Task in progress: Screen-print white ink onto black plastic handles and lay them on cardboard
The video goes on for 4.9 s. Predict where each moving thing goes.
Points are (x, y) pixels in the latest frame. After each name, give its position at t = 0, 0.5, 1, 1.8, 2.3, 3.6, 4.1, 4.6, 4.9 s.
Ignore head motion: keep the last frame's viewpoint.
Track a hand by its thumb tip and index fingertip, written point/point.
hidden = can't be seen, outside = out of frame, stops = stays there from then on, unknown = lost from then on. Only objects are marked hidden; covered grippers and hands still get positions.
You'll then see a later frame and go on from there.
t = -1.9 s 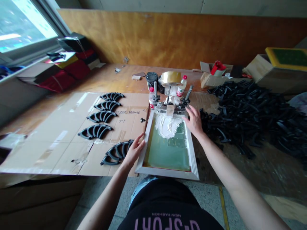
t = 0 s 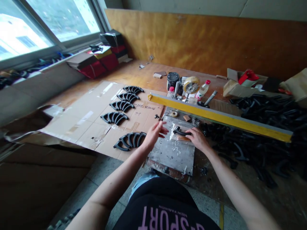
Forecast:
black plastic handle: (181, 132) (114, 152) (110, 148) (108, 145) (106, 143) (103, 134) (91, 129) (95, 131) (95, 131)
nested bunch of black plastic handles: (128, 142) (128, 142) (123, 139) (123, 138) (122, 138) (118, 133) (105, 129) (108, 131) (108, 131)
left hand: (163, 121)/(167, 123) (120, 149)/(128, 156) (116, 147)/(120, 154) (121, 144)/(119, 147) (118, 143)/(115, 145) (123, 141)/(119, 136) (113, 135)/(106, 130) (142, 139)/(141, 135) (149, 135)/(147, 133)
right hand: (186, 135)/(185, 134) (136, 147)/(135, 144) (130, 146)/(132, 143) (131, 145)/(131, 141) (132, 145)/(131, 141) (134, 143)/(135, 145) (136, 144)/(135, 145) (221, 149)/(217, 147) (220, 155)/(216, 152)

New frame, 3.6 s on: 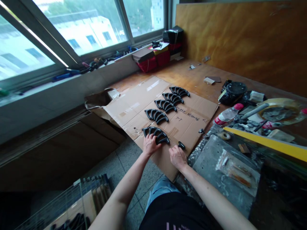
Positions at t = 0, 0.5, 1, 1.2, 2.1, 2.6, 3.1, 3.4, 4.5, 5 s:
aluminium screen-printing frame with green mesh: (269, 144) (269, 144) (269, 144) (269, 144) (292, 186) (227, 181) (228, 182) (237, 189) (296, 174) (296, 174)
small ink-stained squeegee: (271, 141) (271, 141) (271, 141) (271, 141) (271, 141) (258, 159) (262, 180) (287, 167) outside outside
black plastic handle: (146, 132) (138, 123) (140, 125) stops
nested bunch of black plastic handles: (158, 135) (148, 126) (150, 129) stops
black plastic handle: hidden hidden outside outside (255, 188) hidden hidden hidden hidden (185, 154)
left hand: (160, 144)/(156, 137) (152, 134)/(147, 126) (182, 153)/(180, 147) (192, 154)/(190, 149) (245, 142)/(243, 142) (210, 163)/(205, 152) (210, 163)/(204, 153) (217, 164)/(209, 152) unknown
right hand: (172, 152)/(171, 154) (174, 156)/(173, 156) outside/(298, 220) outside/(292, 227) (259, 187)/(259, 177) (256, 160)/(255, 156) (253, 180)/(246, 178) (256, 161)/(260, 148) outside (252, 185)/(249, 178)

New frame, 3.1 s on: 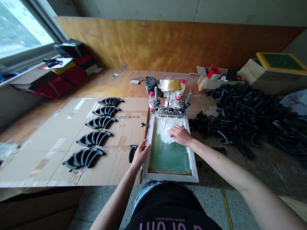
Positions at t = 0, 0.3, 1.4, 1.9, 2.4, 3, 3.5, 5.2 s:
aluminium screen-printing frame with green mesh: (170, 147) (171, 147) (181, 118) (181, 118) (173, 145) (170, 146) (170, 147) (183, 117)
small ink-stained squeegee: (170, 133) (170, 119) (175, 108) (175, 108) (175, 108) (169, 137) (169, 131) (174, 105)
right hand: (173, 136)/(171, 137) (169, 124)/(167, 115) (207, 143)/(208, 144) (178, 138)/(176, 136) unknown

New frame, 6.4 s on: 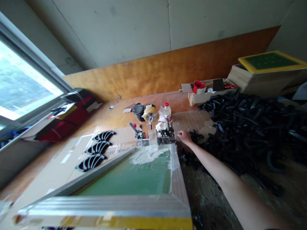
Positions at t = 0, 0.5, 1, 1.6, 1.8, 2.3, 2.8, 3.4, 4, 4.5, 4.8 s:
black plastic handle: hidden hidden (146, 216) (140, 215) (137, 222) (137, 219) (139, 216) (140, 215) (139, 216) (128, 226) (128, 226)
white tissue: (162, 115) (172, 123) (188, 137) (143, 221) (137, 218) (143, 223) (143, 228) outside outside outside outside

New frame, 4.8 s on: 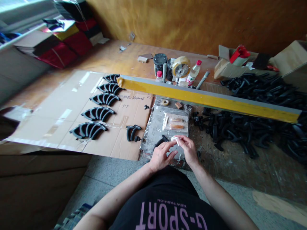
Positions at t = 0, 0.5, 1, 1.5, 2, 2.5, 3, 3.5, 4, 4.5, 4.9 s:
aluminium screen-printing frame with green mesh: (201, 100) (201, 100) (201, 100) (201, 100) (201, 100) (201, 100) (201, 100) (201, 100) (180, 127) (171, 133) (171, 133)
small ink-stained squeegee: (182, 91) (182, 91) (182, 91) (182, 91) (182, 91) (182, 91) (182, 91) (182, 91) (182, 91) (175, 112) (173, 117)
black plastic handle: (161, 141) (159, 142) (160, 141) (161, 141) (174, 142) (189, 143) (207, 144) hidden hidden hidden hidden
white tissue: (176, 141) (164, 138) (166, 141) (202, 131) hidden hidden hidden hidden hidden hidden hidden
black plastic handle: hidden hidden hidden hidden hidden (213, 123) (227, 123) (177, 121) hidden hidden hidden
left hand: (176, 153)/(177, 144) (159, 145)/(158, 142) stops
right hand: (176, 139)/(173, 138) (165, 138)/(161, 138) (168, 142)/(162, 140) (203, 129)/(200, 127) (204, 99)/(206, 94) (207, 124)/(204, 120) (217, 123)/(218, 120) (177, 125)/(174, 122) unknown

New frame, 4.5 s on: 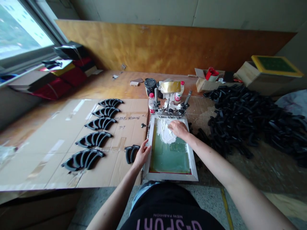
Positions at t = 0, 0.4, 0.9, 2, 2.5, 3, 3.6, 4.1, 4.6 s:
aluminium screen-printing frame with green mesh: (170, 147) (171, 147) (175, 146) (186, 117) (186, 117) (176, 142) (171, 146) (171, 147) (184, 124)
small ink-stained squeegee: (170, 127) (169, 133) (176, 109) (176, 109) (176, 109) (176, 109) (171, 137) (171, 134) (174, 106)
black plastic handle: hidden hidden hidden (201, 135) (174, 138) hidden hidden hidden (173, 135)
left hand: (151, 146)/(148, 140) (151, 146)/(148, 140) (143, 137)/(148, 135) unknown
right hand: (171, 129)/(171, 129) (172, 135)/(170, 137) (179, 113)/(178, 105) (197, 137)/(199, 134) (171, 136)/(168, 136) (188, 125)/(187, 123) (173, 137)/(172, 138) (170, 135)/(167, 133) (187, 124)/(187, 121)

